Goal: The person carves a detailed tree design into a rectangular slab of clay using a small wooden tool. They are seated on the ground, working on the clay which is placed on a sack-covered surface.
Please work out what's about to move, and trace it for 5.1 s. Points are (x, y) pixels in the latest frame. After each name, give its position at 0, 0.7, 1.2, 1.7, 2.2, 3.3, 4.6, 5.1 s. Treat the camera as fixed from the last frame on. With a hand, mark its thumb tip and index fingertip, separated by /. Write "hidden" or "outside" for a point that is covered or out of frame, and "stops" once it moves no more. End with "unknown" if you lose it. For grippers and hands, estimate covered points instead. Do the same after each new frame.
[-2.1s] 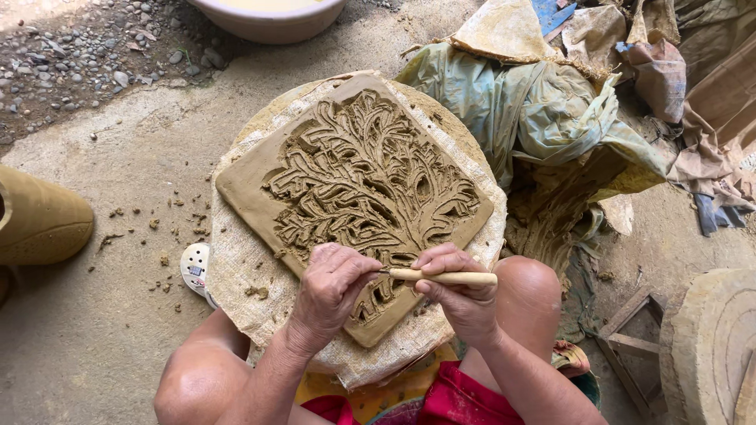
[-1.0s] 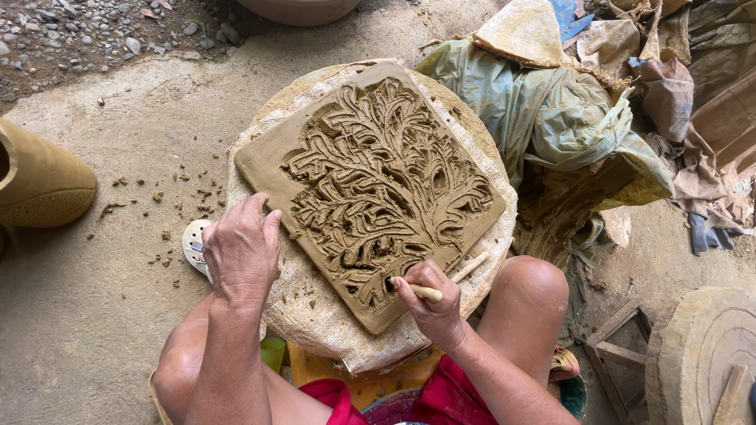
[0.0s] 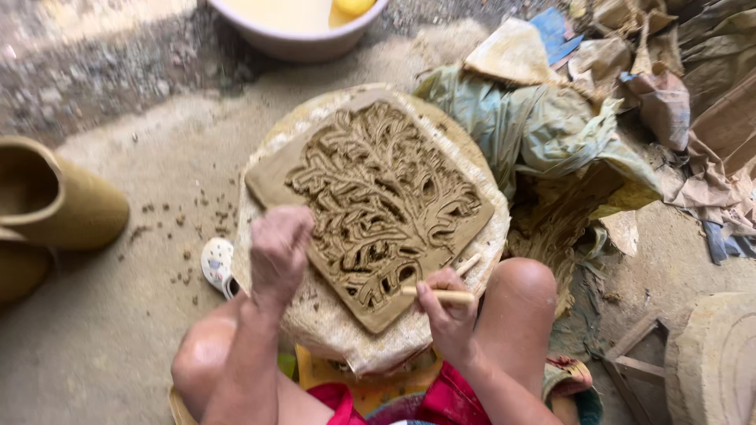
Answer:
wooden-handled carving tool: (435, 294) (508, 408) (387, 424) (317, 354) (371, 368) (224, 221) (278, 231) (278, 232)
wooden-handled carving tool: (465, 266) (465, 266) (465, 266) (465, 266) (444, 331) (458, 291) (397, 288) (390, 284)
left hand: (312, 216)/(310, 224) (452, 418)/(446, 415) (364, 390)/(393, 383) (344, 342)/(346, 324) (406, 362)/(396, 333) (254, 204)/(257, 218) (273, 240)/(262, 209) (274, 240)/(263, 210)
right hand: (421, 287)/(422, 296) (511, 399)/(503, 404) outside (458, 268)/(456, 254) (482, 327)/(474, 314) (461, 289)/(451, 289) (389, 286)/(390, 281) (379, 278)/(383, 281)

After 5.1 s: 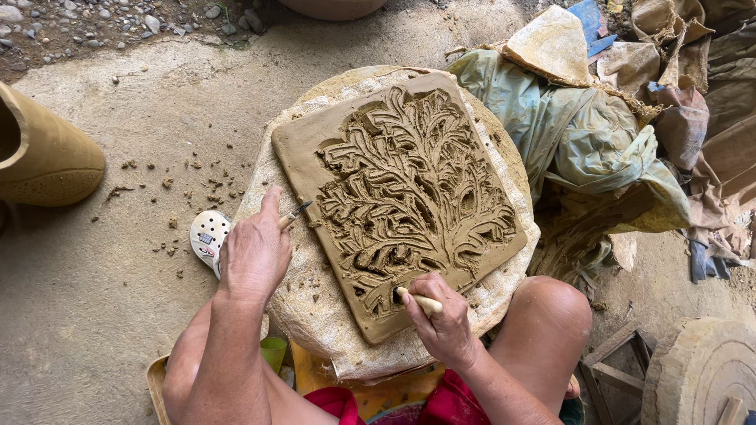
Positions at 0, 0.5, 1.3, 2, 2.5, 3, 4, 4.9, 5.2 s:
wooden-handled carving tool: (419, 301) (416, 301) (460, 302) (425, 315) (417, 322) (421, 317) (426, 314) (426, 302) (417, 301)
left hand: (284, 229)/(273, 190) (283, 229)/(273, 193) (289, 221)/(291, 197) (314, 214)/(308, 197) (282, 226)/(262, 219) (289, 229)/(259, 226) (296, 230)/(271, 235) (293, 225)/(264, 228) (294, 226)/(265, 226)
right hand: (405, 291)/(409, 295) (402, 292)/(408, 299) (447, 298)/(443, 303) (408, 310)/(413, 313) (402, 312)/(408, 311) (404, 305)/(406, 309) (411, 301)/(415, 304) (411, 293)/(419, 303) (401, 292)/(410, 301)

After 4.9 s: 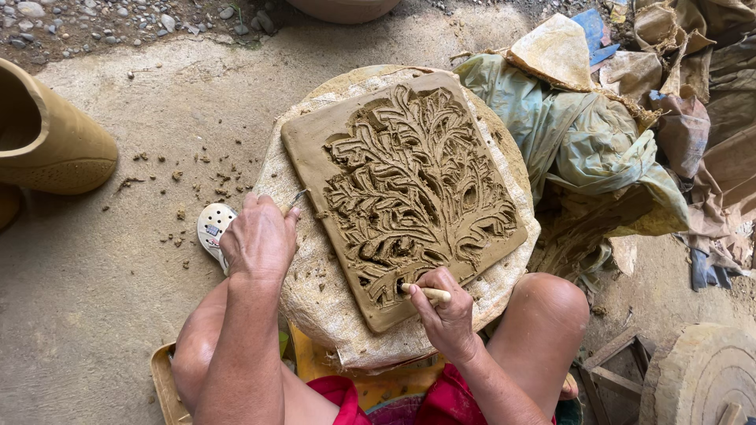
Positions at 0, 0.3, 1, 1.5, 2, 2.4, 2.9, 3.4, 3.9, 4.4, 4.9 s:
wooden-handled carving tool: (292, 204) (293, 206) (291, 207) (290, 202) (375, 258) (326, 231) (288, 203) (288, 210) (364, 256) (306, 224) (303, 216)
wooden-handled carving tool: (425, 292) (416, 291) (405, 250) (415, 251) (457, 271) (483, 292) (426, 311) (414, 311) (426, 339) (441, 306) (428, 294)
left hand: (297, 217)/(269, 220) (298, 217)/(269, 217) (297, 217)/(270, 222) (296, 211)/(276, 207) (406, 270)/(402, 264) (343, 220)/(338, 227) (307, 203)/(297, 177) (309, 207)/(297, 177) (389, 280)/(392, 259) (330, 215)/(312, 235) (326, 213)/(320, 194)
right hand: (411, 283)/(418, 292) (400, 282)/(410, 290) (395, 255)/(412, 266) (405, 253)/(413, 269) (465, 269)/(453, 262) (476, 292)/(473, 287) (412, 308)/(415, 305) (401, 307)/(404, 303) (413, 343)/(417, 338) (426, 300)/(428, 298) (412, 287)/(416, 286)

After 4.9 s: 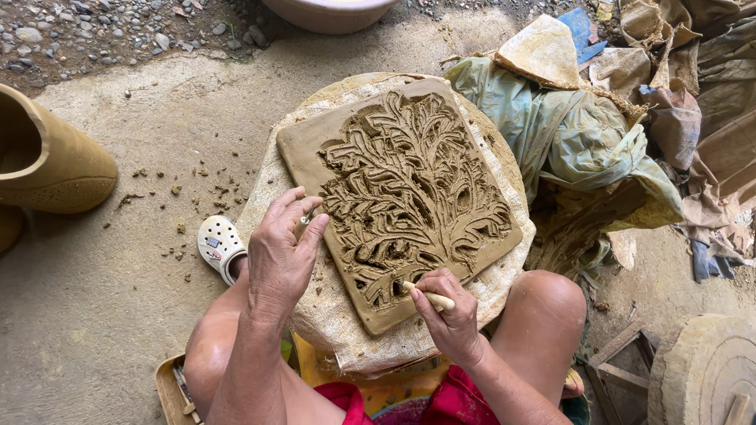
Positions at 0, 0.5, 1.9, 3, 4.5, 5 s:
wooden-handled carving tool: (304, 222) (315, 226) (281, 214) (283, 213) (290, 234) (279, 220)
wooden-handled carving tool: (429, 295) (449, 307) (428, 296) (411, 314) (456, 292) (410, 276)
left hand: (326, 218)/(319, 199) (337, 225)/(337, 214) (303, 218)/(289, 198) (307, 220)/(291, 195) (319, 226)/(309, 242) (309, 225)/(295, 197)
right hand: (414, 288)/(417, 287) (430, 298)/(431, 298) (410, 293)/(420, 296) (399, 308)/(405, 304) (440, 289)/(437, 290) (395, 273)/(407, 282)

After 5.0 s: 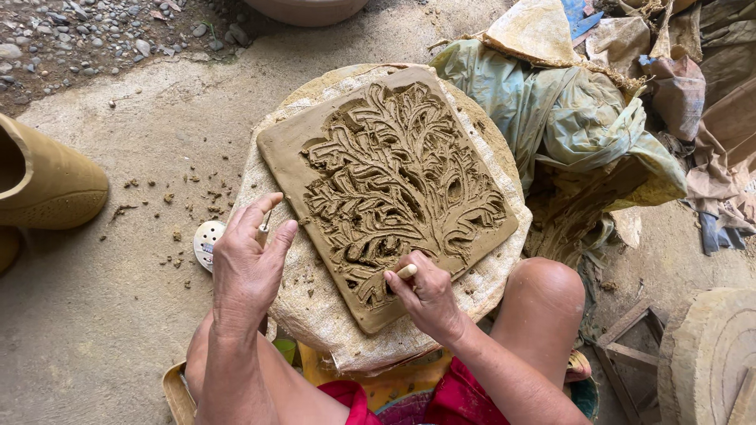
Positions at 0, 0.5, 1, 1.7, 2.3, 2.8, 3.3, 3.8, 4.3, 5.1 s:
wooden-handled carving tool: (263, 226) (361, 265) (292, 233) (291, 214) (289, 216) (292, 217) (379, 273) (356, 264) (372, 256) (461, 242)
wooden-handled carving tool: (404, 273) (435, 285) (447, 285) (438, 292) (401, 279) (418, 288) (464, 266) (501, 215) (408, 197) (408, 197)
left hand: (294, 229)/(278, 200) (390, 280)/(395, 256) (314, 224)/(316, 211) (321, 212)/(319, 198) (319, 214)/(317, 199) (321, 216)/(317, 201) (414, 271)/(417, 255) (377, 241)/(368, 249) (320, 209)/(368, 205) (404, 214)/(397, 193)
right hand: (389, 271)/(401, 279) (418, 289)/(421, 280) (427, 286)/(427, 284) (421, 294)/(423, 290) (386, 278)/(397, 279) (403, 285)/(411, 288) (457, 271)/(458, 258) (514, 211)/(510, 209) (397, 256)/(408, 213) (479, 258)/(474, 243)

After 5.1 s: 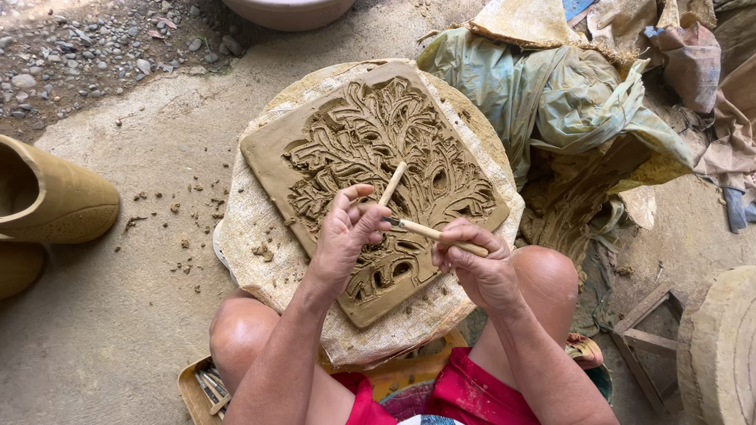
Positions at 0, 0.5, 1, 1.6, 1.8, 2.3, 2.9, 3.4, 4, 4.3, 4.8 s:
wooden-handled carving tool: (437, 236) (469, 250) (426, 268) (411, 271) (409, 271) (401, 271) (402, 273) (400, 271) (400, 276) (394, 272) (393, 270)
left hand: (378, 211)/(374, 191) (365, 214)/(369, 198) (258, 234)/(250, 207) (284, 236)/(265, 211) (287, 237)/(268, 211) (288, 238)/(269, 212) (291, 239)/(269, 211) stops
right hand: (455, 251)/(449, 236) (435, 253)/(429, 246) (393, 271)/(403, 277) (381, 267)/(397, 270) (380, 267)/(396, 270) (369, 270)/(392, 272) (370, 273)/(392, 274) (372, 272)/(392, 272) (369, 274)/(389, 277) stops

